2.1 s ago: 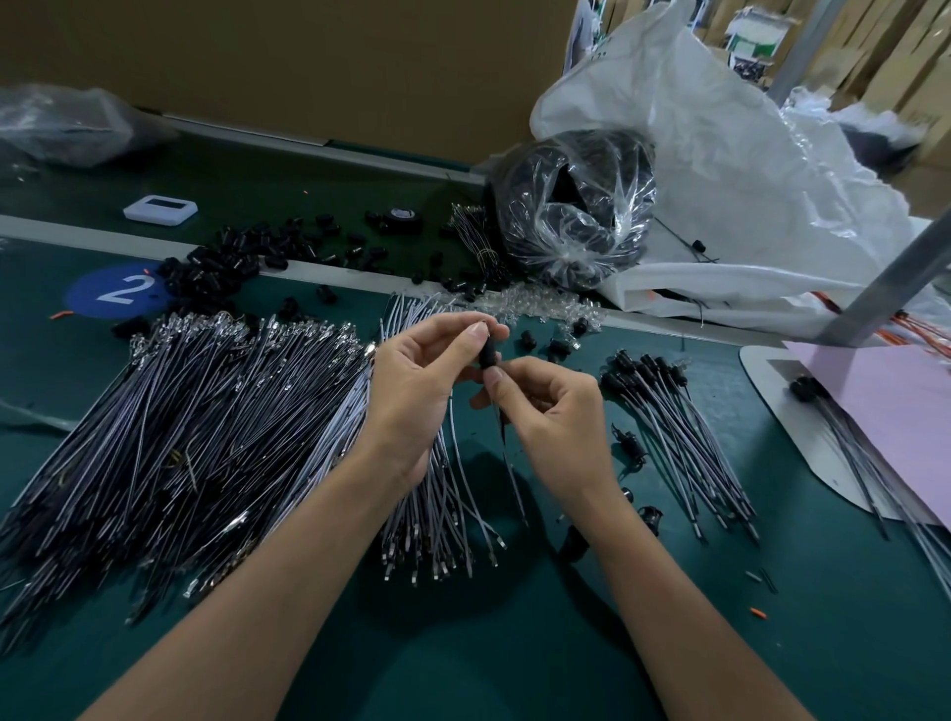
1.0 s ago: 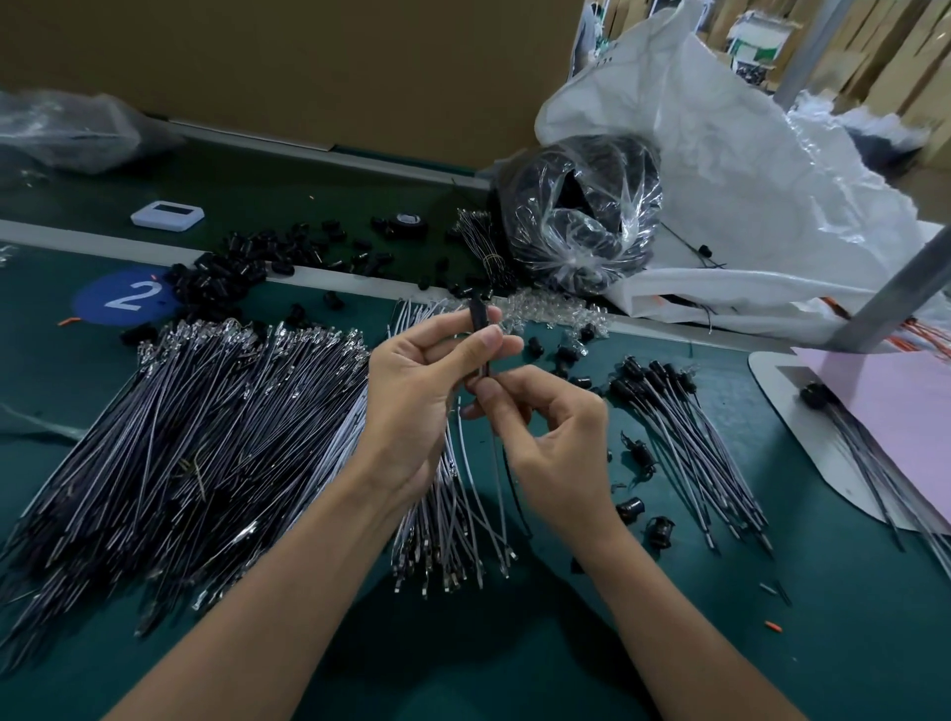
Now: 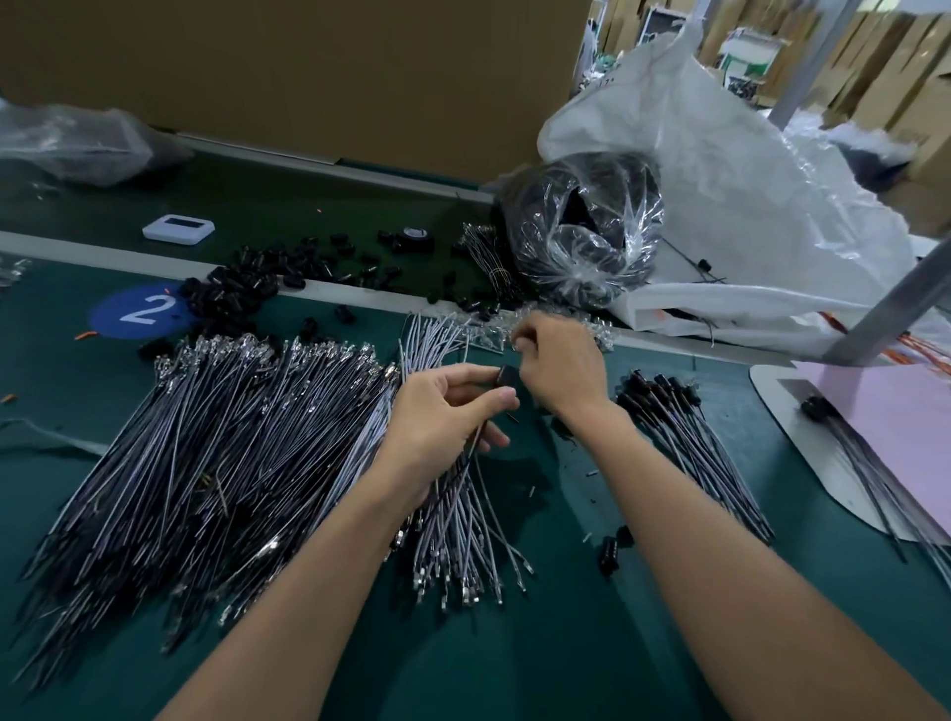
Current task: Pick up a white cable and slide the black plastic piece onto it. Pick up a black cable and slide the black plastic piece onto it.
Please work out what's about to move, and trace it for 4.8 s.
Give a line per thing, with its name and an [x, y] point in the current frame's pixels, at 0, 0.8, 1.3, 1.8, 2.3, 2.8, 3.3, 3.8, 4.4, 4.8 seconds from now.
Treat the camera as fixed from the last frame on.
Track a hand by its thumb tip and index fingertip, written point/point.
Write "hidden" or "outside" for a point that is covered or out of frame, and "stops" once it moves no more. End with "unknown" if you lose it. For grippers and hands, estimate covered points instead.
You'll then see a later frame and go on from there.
cable pair with black plastic socket: [470, 443] [492, 452] [526, 439] [670, 431] hidden hidden hidden hidden hidden hidden
white cable: hidden hidden hidden hidden [481, 479] [480, 474] [527, 411] [549, 410] [574, 420] [563, 420]
black cable: hidden hidden hidden hidden hidden hidden hidden hidden [534, 431] [551, 441]
small clear plastic insert: [514, 340] [548, 407] [555, 425] hidden hidden hidden hidden hidden hidden hidden
left hand: [513, 394]/[508, 376] [534, 426]/[544, 406] [550, 440]/[558, 416] [433, 307]/[488, 330] [368, 300]/[427, 326] [412, 315]/[450, 347] [348, 419]/[341, 409] [335, 381]/[355, 371] [518, 420]/[541, 401] [533, 443]/[554, 429]
right hand: [525, 336]/[517, 336] [544, 409]/[550, 407] [556, 434]/[553, 422] [747, 331]/[713, 346] [651, 359]/[645, 367] [477, 445]/[497, 453] [526, 392]/[529, 405] [527, 378]/[518, 388] [566, 372]/[551, 378] [556, 372]/[542, 378]

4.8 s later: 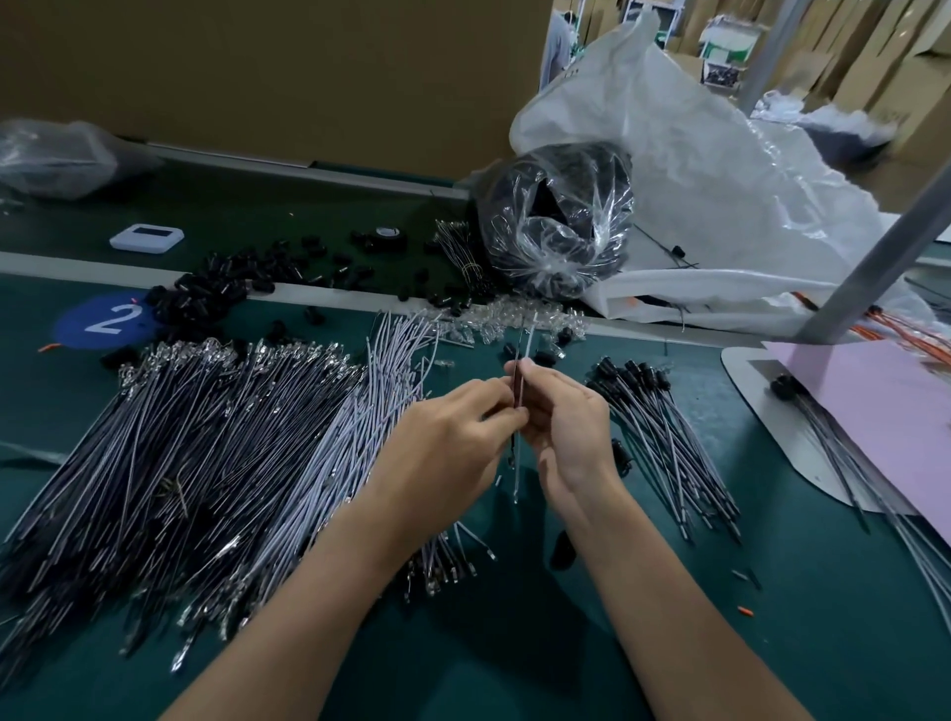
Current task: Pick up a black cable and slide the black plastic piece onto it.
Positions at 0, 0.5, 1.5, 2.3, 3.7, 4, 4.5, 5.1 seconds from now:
white cable: [520, 409] [546, 374] [551, 363] [516, 368] [526, 364] [518, 366] [506, 374] [496, 374]
black cable: [514, 431] [535, 368] [539, 356] [505, 367] [513, 360] [508, 363] [494, 373] [491, 373]
black plastic socket: [507, 354] [507, 354] [516, 352] [446, 322] [437, 336] [438, 336] [434, 333] [431, 335]
left hand: [496, 433]/[515, 419] [445, 354]/[470, 338] [502, 354]/[526, 332] [435, 310]/[440, 311] [432, 327]/[431, 320] [429, 328]/[429, 322] [423, 328]/[422, 314] [444, 344]/[437, 318]
right hand: [518, 363]/[503, 369] [537, 358]/[529, 364] [545, 357]/[535, 362] [507, 358]/[501, 367] [517, 352]/[511, 364] [510, 355]/[504, 367] [497, 365]/[492, 376] [491, 369]/[485, 376]

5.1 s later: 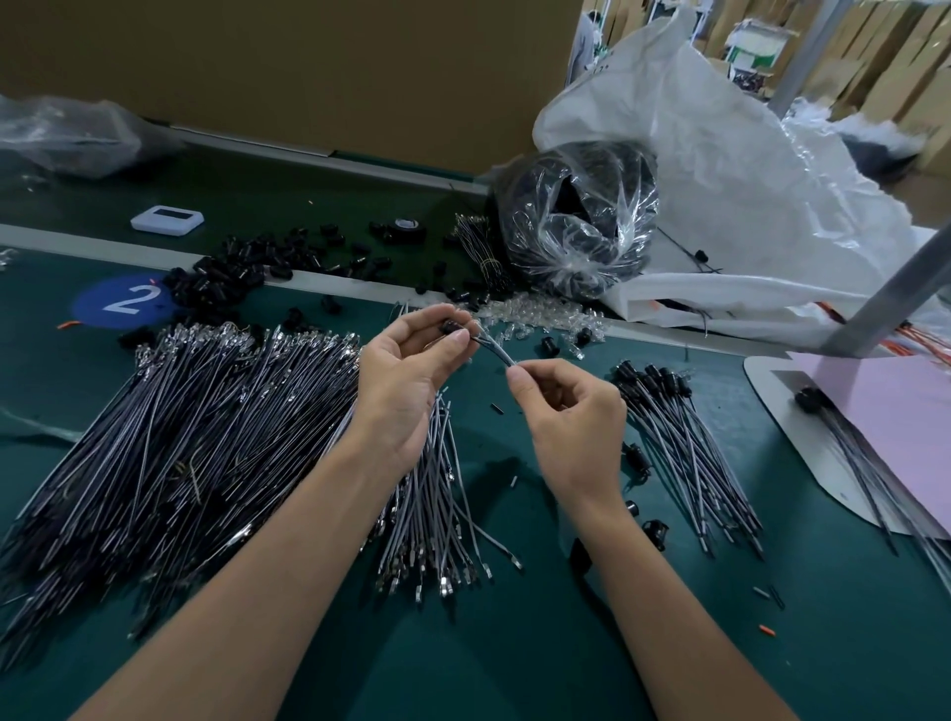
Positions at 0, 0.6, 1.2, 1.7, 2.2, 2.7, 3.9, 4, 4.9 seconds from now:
black plastic socket: [450, 329] [455, 326] [482, 345] [468, 342] [445, 331] [469, 341] [490, 354] [490, 355] [514, 370]
left hand: [464, 338]/[458, 312] [469, 339]/[448, 310] [495, 362]/[485, 335] [457, 326]/[459, 327] [435, 310]/[432, 321] [461, 317]/[455, 332] [486, 337]/[489, 333] [484, 337]/[486, 330] [512, 354]/[515, 348]
right hand: [511, 366]/[505, 373] [503, 371]/[496, 383] [508, 369]/[499, 378] [518, 363]/[512, 365] [513, 378]/[506, 380] [515, 368]/[507, 377] [517, 367]/[516, 361] [516, 366]/[511, 362] [500, 377]/[511, 349]

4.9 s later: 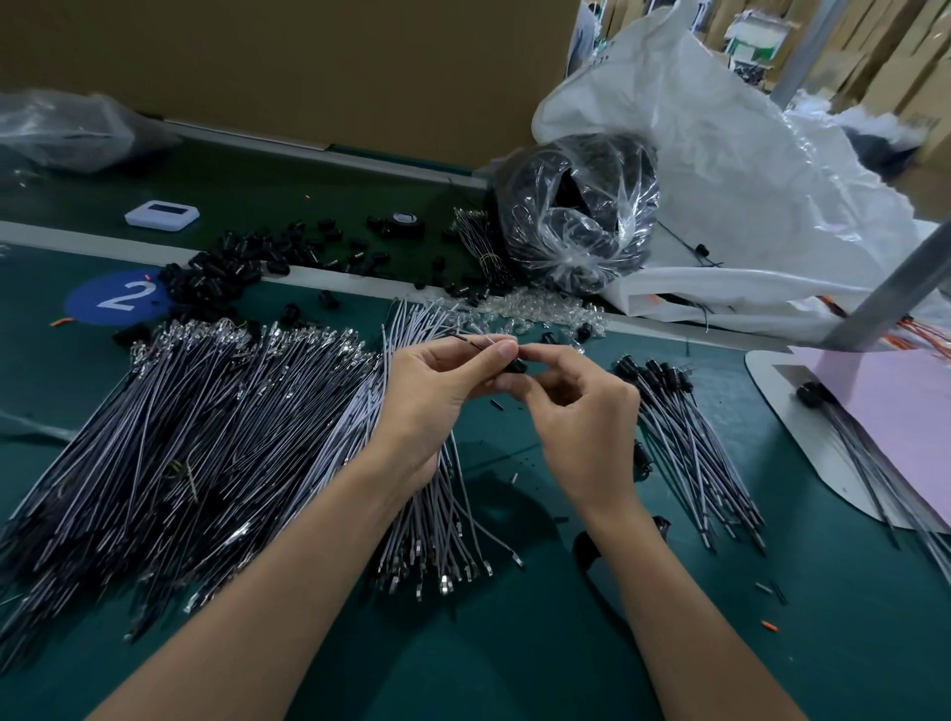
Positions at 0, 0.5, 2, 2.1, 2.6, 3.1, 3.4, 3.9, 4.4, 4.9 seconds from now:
white cable: [520, 370] [506, 364] [494, 420] [495, 420] [507, 420] [508, 422] [508, 424] [514, 425] [510, 432] [506, 431]
black cable: [517, 372] [503, 366] [500, 428] [501, 428] [513, 432] [513, 434] [513, 435] [518, 437] [514, 440] [511, 442]
black plastic socket: [514, 366] [502, 363] [484, 332] [486, 335] [498, 351] [490, 353] [489, 355] [494, 359] [489, 360] [486, 362]
left hand: [513, 349]/[515, 343] [486, 325]/[502, 340] [478, 331]/[493, 322] [487, 335]/[497, 322] [494, 332]/[497, 316] [484, 330]/[486, 318] [484, 330]/[489, 320] [488, 335]/[495, 325] [487, 332]/[486, 326] [482, 335]/[487, 336]
right hand: [501, 373]/[511, 344] [497, 370]/[509, 366] [477, 388]/[473, 388] [480, 388]/[477, 392] [487, 377]/[485, 380] [483, 384]/[487, 388] [483, 385]/[488, 390] [487, 384]/[494, 398] [485, 385]/[490, 400] [478, 383]/[478, 383]

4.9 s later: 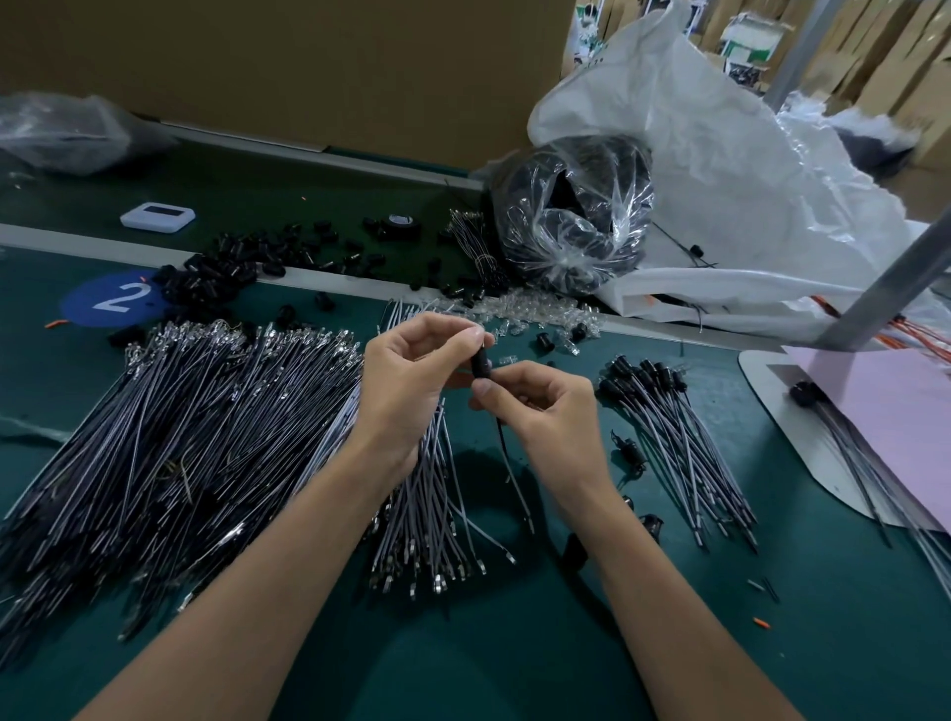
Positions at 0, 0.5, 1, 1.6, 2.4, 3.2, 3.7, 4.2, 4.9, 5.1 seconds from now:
white cable: [501, 431] [516, 425] [523, 430] [518, 428] [433, 435] [451, 435] hidden hidden hidden hidden
black cable: [505, 442] [524, 429] [532, 430] [527, 428] [439, 437] [455, 437] hidden hidden hidden hidden
black plastic socket: [480, 363] [484, 359] [497, 348] [495, 333] [481, 344] [504, 371] [512, 381] [510, 386] [518, 390] [522, 393]
small clear plastic insert: hidden hidden hidden hidden hidden [531, 345] [529, 366] [527, 378] [533, 384] [537, 386]
left hand: [477, 336]/[481, 336] [476, 340]/[479, 350] [520, 373]/[517, 349] [517, 359]/[510, 323] [497, 368]/[489, 346] [509, 392]/[511, 371] [516, 407]/[520, 383] [512, 409]/[516, 385] [518, 410]/[521, 386] [521, 413]/[522, 389]
right hand: [472, 383]/[472, 383] [481, 378]/[479, 373] [499, 369]/[492, 361] [488, 375]/[485, 367] [567, 338]/[539, 350] [529, 351]/[537, 339] [527, 362]/[536, 360] [525, 377]/[532, 378] [534, 385]/[534, 382] [539, 385]/[540, 386]

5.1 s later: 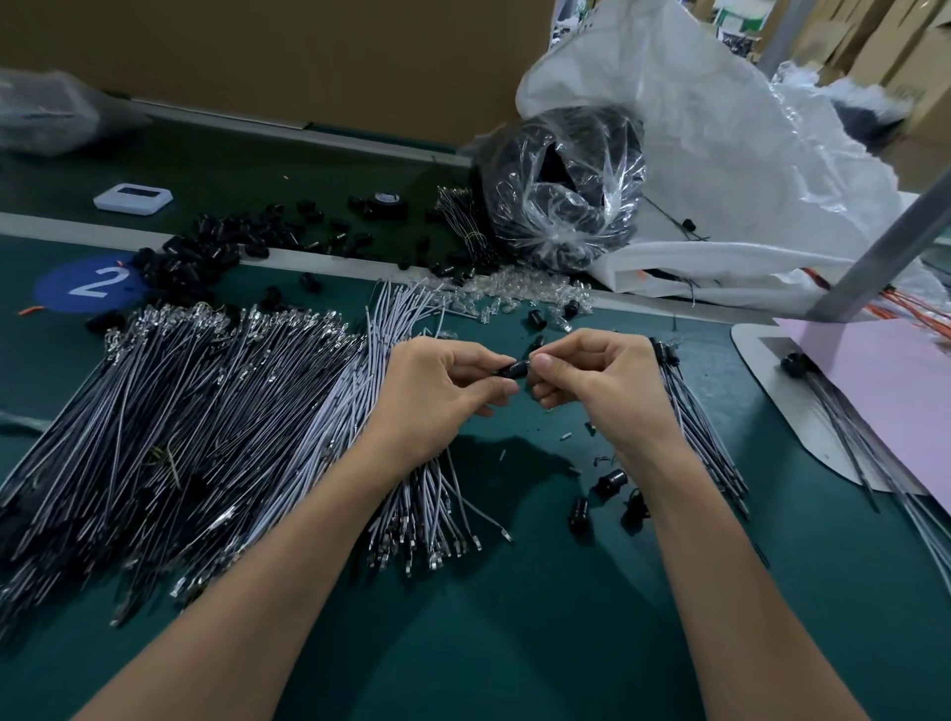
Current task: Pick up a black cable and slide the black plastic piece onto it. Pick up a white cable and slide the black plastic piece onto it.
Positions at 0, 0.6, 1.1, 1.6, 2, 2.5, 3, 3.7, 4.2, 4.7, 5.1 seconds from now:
black plastic socket: [514, 370] [513, 374] [513, 360] [510, 359] [517, 366] [518, 379] [549, 347] hidden hidden hidden hidden
white cable: hidden hidden hidden hidden hidden hidden hidden hidden [463, 459] [503, 429] [514, 391]
left hand: [514, 390]/[514, 366] [515, 391]/[522, 367] [510, 377]/[515, 352] [509, 378]/[513, 351] [516, 382]/[521, 356] [516, 395]/[527, 374] [528, 347]/[543, 336] [361, 264]/[436, 304] [410, 282]/[448, 317] [449, 363]/[419, 292] [313, 349]/[319, 325]
right hand: [531, 362]/[532, 363] [526, 366]/[529, 368] [550, 350]/[553, 341] [534, 355]/[537, 346] [529, 363]/[532, 332] [527, 382]/[526, 367] [560, 341]/[561, 339] [586, 335]/[582, 332] [438, 421]/[460, 426] [481, 381]/[498, 403] [497, 347]/[502, 335]

